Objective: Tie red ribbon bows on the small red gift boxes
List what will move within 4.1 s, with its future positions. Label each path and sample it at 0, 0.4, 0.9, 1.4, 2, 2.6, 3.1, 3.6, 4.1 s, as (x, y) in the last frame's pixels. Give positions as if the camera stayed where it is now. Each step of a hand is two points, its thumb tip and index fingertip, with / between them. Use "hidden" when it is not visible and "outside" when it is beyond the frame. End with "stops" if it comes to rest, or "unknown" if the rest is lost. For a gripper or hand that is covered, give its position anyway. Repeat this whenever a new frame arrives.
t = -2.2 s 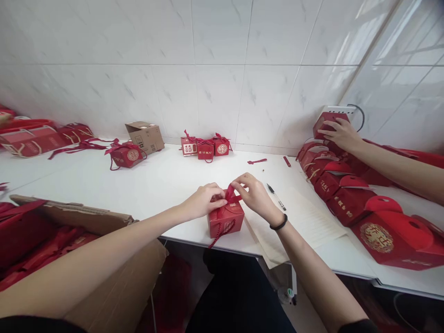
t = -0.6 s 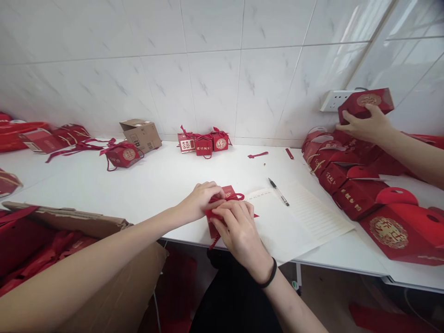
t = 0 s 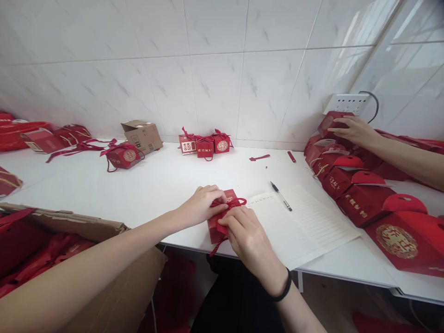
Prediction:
left hand: (228, 205)/(224, 207) (229, 207)/(223, 209) (229, 207)/(225, 208) (226, 206)/(225, 208) (225, 206)/(225, 208) (225, 206)/(221, 204) (219, 206)/(204, 214) (219, 207)/(215, 214) (209, 198)/(203, 207)
right hand: (227, 222)/(220, 227) (219, 232)/(216, 241) (230, 222)/(232, 220) (245, 219)/(253, 235) (227, 192)/(247, 208) (235, 195)/(246, 208) (241, 194)/(243, 208) (244, 195)/(245, 210) (263, 199)/(261, 202)

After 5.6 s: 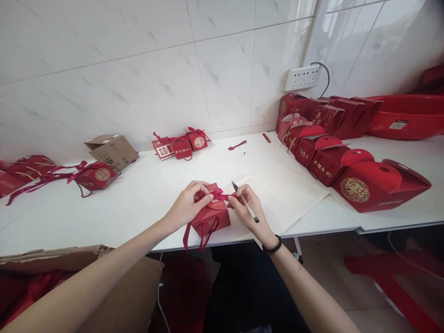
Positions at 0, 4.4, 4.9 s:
small red gift box with ribbon bow and pale print: (210, 211) outside outside
left hand: (213, 196)/(208, 199) (18, 313)/outside (13, 304)/outside

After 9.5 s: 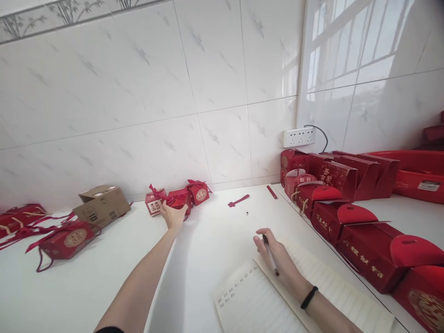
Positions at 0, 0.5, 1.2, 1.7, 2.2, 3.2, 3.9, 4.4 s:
small red gift box with ribbon bow and gold lettering: (178, 203) (216, 236) (224, 246) (221, 257) (218, 253) stops
black and clear pen: (270, 253) (271, 257) (269, 263) (267, 269) stops
left hand: (185, 205)/(166, 201) (219, 258)/(197, 227) (214, 254)/(207, 234) (224, 255)/(220, 251) (216, 247)/(215, 250) stops
right hand: (256, 238)/(257, 241) (269, 237)/(263, 229) (237, 233)/(240, 226) (231, 241)/(239, 246) (231, 246)/(240, 254) (231, 260)/(244, 266) (237, 265)/(254, 269) (245, 266)/(259, 269)

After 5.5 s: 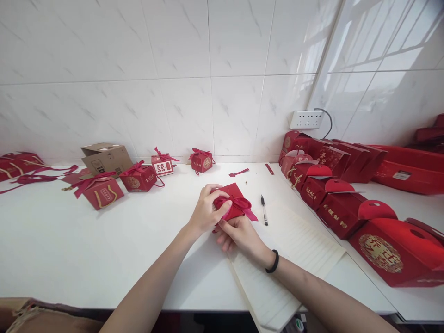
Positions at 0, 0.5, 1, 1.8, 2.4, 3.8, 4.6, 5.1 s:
left hand: (227, 201)/(229, 199) (228, 203)/(228, 202) (229, 204)/(230, 206) (231, 206)/(229, 209) (231, 205)/(229, 208) (231, 209)/(231, 209) stops
right hand: (214, 217)/(216, 235) (218, 228)/(222, 244) (222, 235)/(224, 251) (223, 243)/(226, 257) (219, 251)/(220, 268) (240, 206)/(243, 209) (240, 199)/(248, 208) (240, 200)/(247, 201)

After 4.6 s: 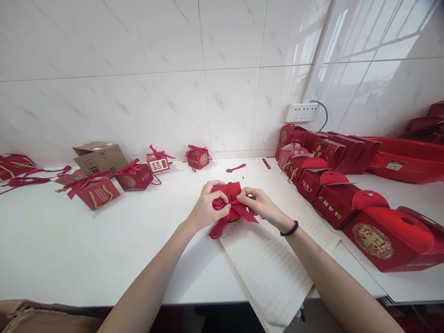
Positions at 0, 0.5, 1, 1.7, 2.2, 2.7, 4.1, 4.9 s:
left hand: (227, 205)/(226, 206) (225, 205)/(227, 204) (224, 201)/(225, 201) (217, 200)/(218, 200) (216, 195)/(216, 197) (216, 198)/(217, 194) (215, 189)/(211, 199) (213, 189)/(211, 188)
right hand: (236, 194)/(244, 203) (236, 195)/(244, 196) (238, 191)/(242, 182) (230, 203)/(234, 183) (227, 211)/(230, 195) stops

